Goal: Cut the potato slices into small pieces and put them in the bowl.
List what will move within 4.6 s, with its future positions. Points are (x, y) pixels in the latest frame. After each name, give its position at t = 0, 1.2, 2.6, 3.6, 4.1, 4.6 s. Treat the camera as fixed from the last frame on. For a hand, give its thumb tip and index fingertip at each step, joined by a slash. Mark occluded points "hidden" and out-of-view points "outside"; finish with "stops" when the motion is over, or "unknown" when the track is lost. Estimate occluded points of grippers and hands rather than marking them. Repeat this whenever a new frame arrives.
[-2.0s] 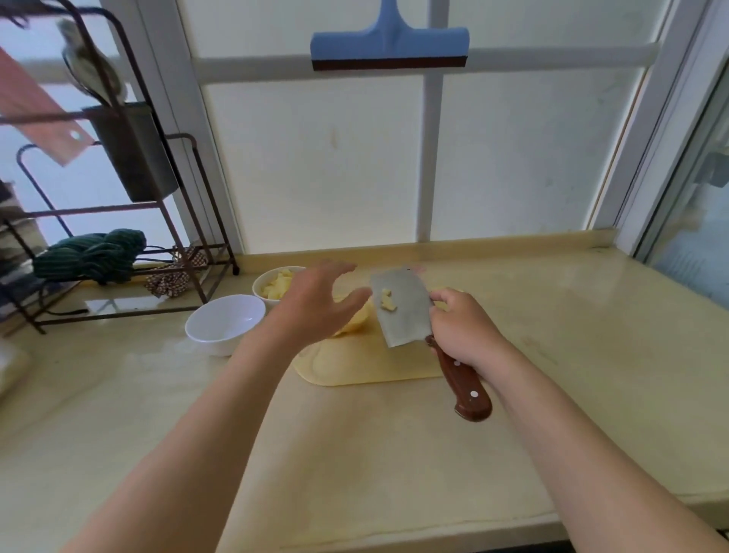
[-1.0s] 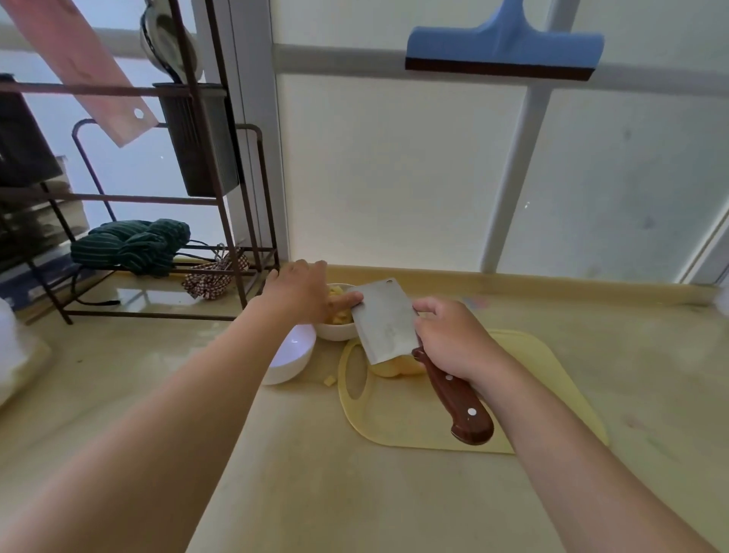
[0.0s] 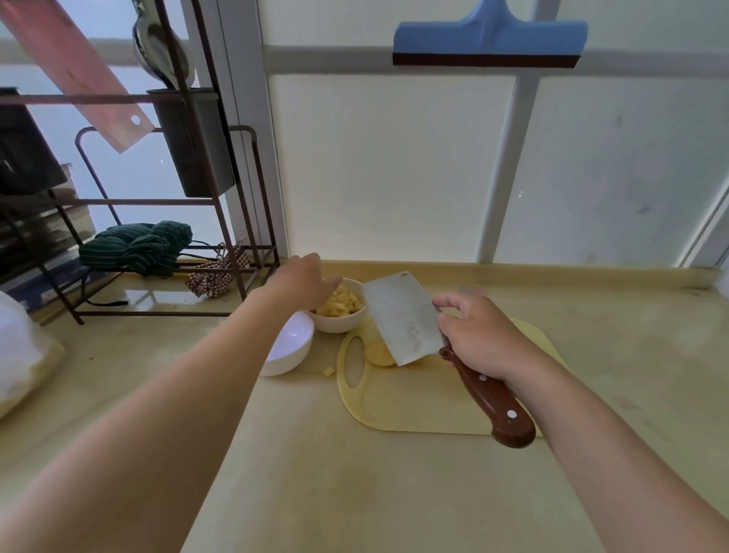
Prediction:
cleaver with brown wooden handle: (409, 324) (460, 348) (484, 331) (527, 315) (530, 312) (544, 347)
stack of yellow potato slices: (404, 351) (404, 351) (420, 330) (493, 379) (507, 378) (508, 383)
left hand: (339, 276)/(315, 266) (346, 338)/(347, 340) (429, 350)/(419, 296) (473, 362)/(465, 354) (516, 402)/(503, 371) (496, 401)/(502, 386)
right hand: (442, 312)/(421, 298) (498, 356)/(478, 331) (513, 349)/(500, 328) (541, 339)/(532, 323) (544, 338)/(533, 324) (580, 357)/(571, 341)

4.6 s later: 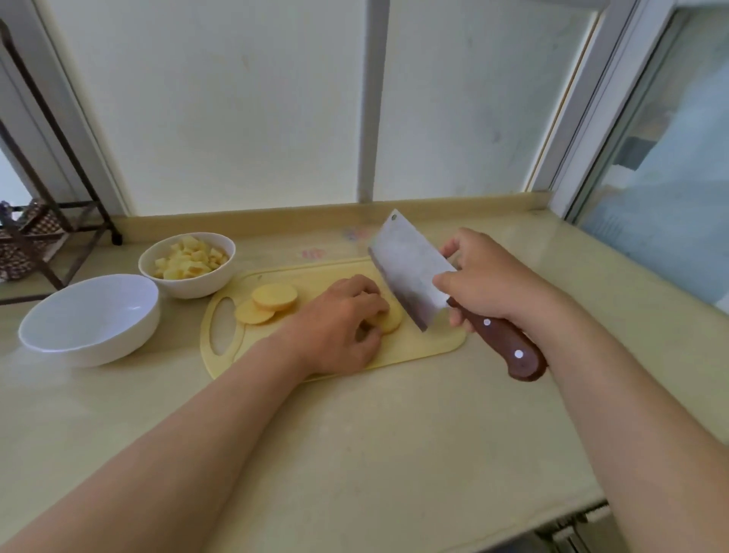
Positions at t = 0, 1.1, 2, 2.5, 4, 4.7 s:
cleaver with brown wooden handle: (415, 274) (404, 281) (406, 295) (387, 275) (398, 284) (376, 279)
stack of yellow potato slices: (386, 315) (399, 318) (400, 324) hidden (393, 327) (391, 331)
left hand: (376, 334)/(382, 319) (395, 331)/(396, 330) (398, 329)/(403, 323) (397, 329)/(402, 326) (383, 329)/(393, 325) (385, 331)/(395, 328)
right hand: (446, 278)/(437, 264) (449, 304)/(423, 284) (455, 323)/(393, 235) (418, 298)/(380, 229) (437, 299)/(387, 228) (411, 300)/(370, 229)

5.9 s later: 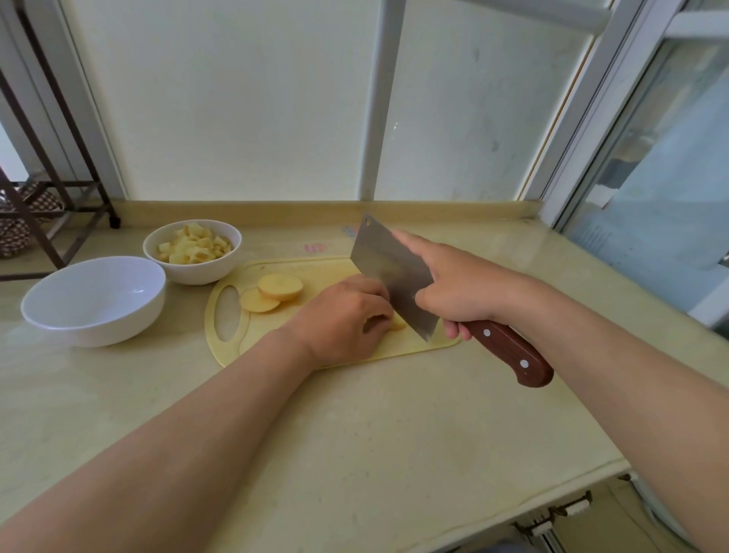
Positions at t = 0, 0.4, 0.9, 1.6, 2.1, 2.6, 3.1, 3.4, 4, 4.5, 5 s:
cleaver with brown wooden handle: (396, 276) (392, 277) (380, 278) (388, 283) (386, 272) (390, 281) (374, 274) (400, 279) (426, 270) (419, 289) (421, 290)
stack of yellow potato slices: (395, 323) (394, 324) (391, 322) (387, 320) (387, 318) (386, 322) (386, 319) (386, 318) (385, 298) (381, 303) (385, 305)
left hand: (384, 322)/(388, 324) (385, 322)/(388, 324) (386, 320)/(391, 323) (376, 321)/(379, 320) (377, 318)/(379, 319) (376, 316)/(379, 320) (379, 316)/(381, 315) (377, 314)/(379, 316) (386, 320)/(384, 261) (387, 317)/(382, 263) (391, 318)/(390, 277)
right hand: (433, 292)/(389, 222) (429, 296)/(383, 222) (417, 302)/(373, 232) (422, 302)/(375, 232) (425, 287)/(378, 217) (427, 299)/(383, 224) (405, 293)/(363, 225) (439, 292)/(392, 226) (444, 296)/(435, 241) (441, 308)/(424, 247) (445, 310)/(427, 248)

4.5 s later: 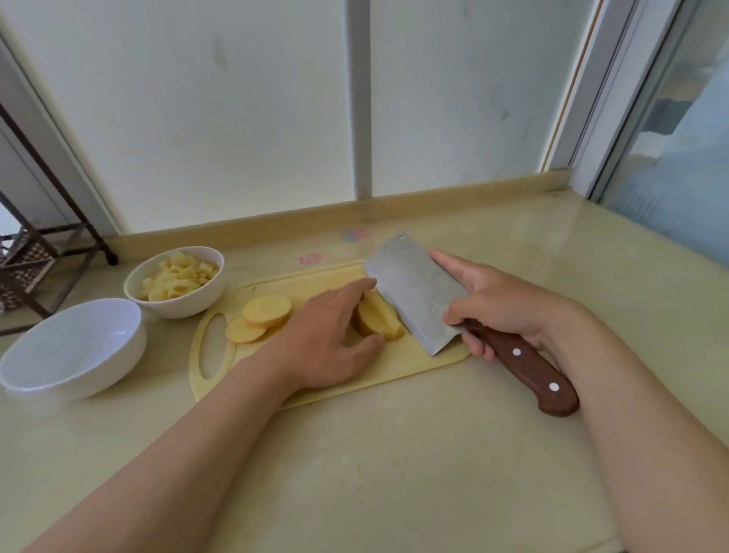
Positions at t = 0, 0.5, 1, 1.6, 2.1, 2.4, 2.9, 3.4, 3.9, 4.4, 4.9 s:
cleaver with brown wooden handle: (421, 295) (423, 297) (444, 297) (425, 289) (414, 285) (426, 284) (423, 283) (409, 303) (383, 302) (392, 286) (386, 289)
stack of yellow potato slices: (377, 317) (381, 320) (385, 322) (386, 324) (385, 326) (386, 330) (382, 331) (381, 331) (375, 328) (375, 331) (380, 333)
left hand: (384, 334)/(375, 271) (387, 335)/(385, 287) (394, 322)/(375, 287) (391, 331)/(380, 292) (400, 334)/(375, 310) (389, 345)/(400, 316) (385, 342)/(392, 319) (387, 340)/(392, 317) (388, 336)/(389, 316) (380, 340)/(378, 319) (369, 331)/(375, 319)
right hand: (448, 316)/(424, 246) (453, 317)/(426, 247) (478, 315)/(439, 247) (458, 309)/(418, 249) (446, 303)/(409, 245) (461, 310)/(428, 236) (464, 300)/(429, 221) (446, 317)/(401, 240) (415, 334)/(382, 249) (425, 302)/(391, 228) (424, 309)/(385, 225)

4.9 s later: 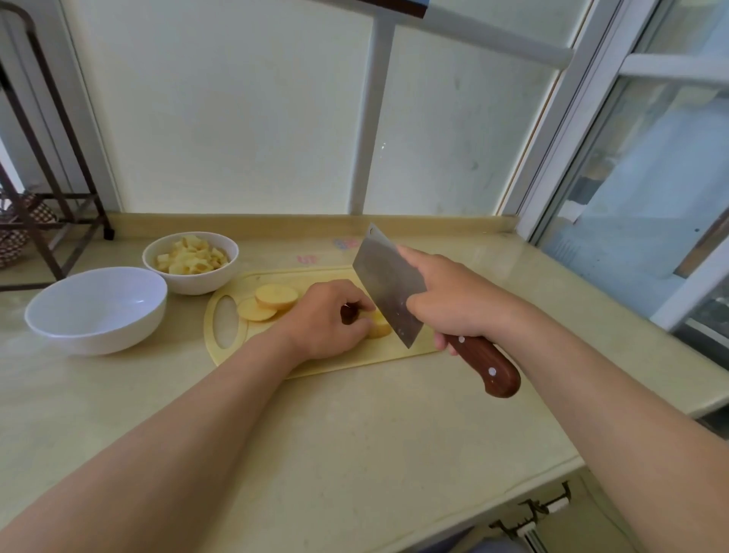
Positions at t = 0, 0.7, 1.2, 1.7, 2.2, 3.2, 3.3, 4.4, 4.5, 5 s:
cleaver with brown wooden handle: (391, 285) (389, 308) (381, 282) (376, 283) (386, 308) (413, 283) (409, 284) (432, 293) (431, 293) (413, 308)
stack of yellow potato slices: (377, 323) (371, 325) (369, 321) (367, 324) (365, 328) (368, 309) (368, 309) (368, 309) (368, 309) (376, 304)
left hand: (369, 320)/(374, 311) (368, 319)/(372, 313) (362, 314)/(366, 307) (356, 315)/(361, 315) (358, 313)/(361, 316) (352, 308)/(360, 309) (350, 306)/(358, 308) (345, 281)/(341, 277) (360, 289)/(354, 275) (388, 313)/(362, 274)
right hand: (422, 302)/(394, 235) (413, 324)/(387, 257) (409, 295)/(383, 237) (407, 298)/(382, 231) (419, 325)/(384, 254) (439, 302)/(425, 266) (435, 305)/(417, 269) (452, 317)/(441, 265) (452, 318)/(440, 266) (436, 327)/(415, 282)

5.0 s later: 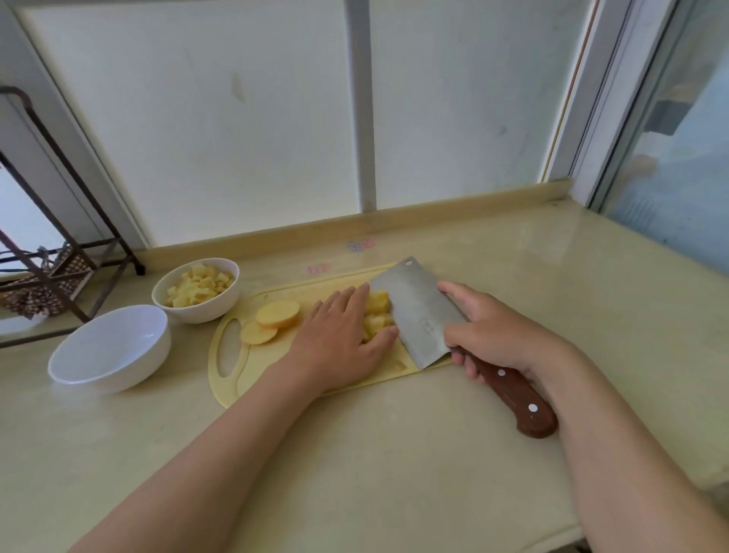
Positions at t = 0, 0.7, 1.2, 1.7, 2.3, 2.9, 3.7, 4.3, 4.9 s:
cleaver with brown wooden handle: (421, 315) (422, 321) (427, 306) (447, 307) (312, 289) (228, 285) (258, 276) (313, 266) (369, 267)
stack of yellow potato slices: (377, 315) (394, 308) (412, 314) (437, 310) (295, 260) (214, 246) (210, 267) (207, 282) (207, 282)
left hand: (392, 323)/(366, 280) (410, 306)/(396, 283) (428, 312)/(423, 313) (445, 308)/(446, 315) (303, 260)/(303, 271) (232, 246)/(242, 256) (218, 264)/(222, 278) (190, 232)/(219, 231) (180, 225)/(198, 223)
right hand: (450, 334)/(423, 284) (420, 361)/(458, 313) (436, 354)/(432, 337) (458, 353)/(437, 316) (317, 303)/(291, 280) (249, 293)/(233, 280) (290, 280)/(270, 257) (349, 271)/(323, 247) (404, 275)/(386, 246)

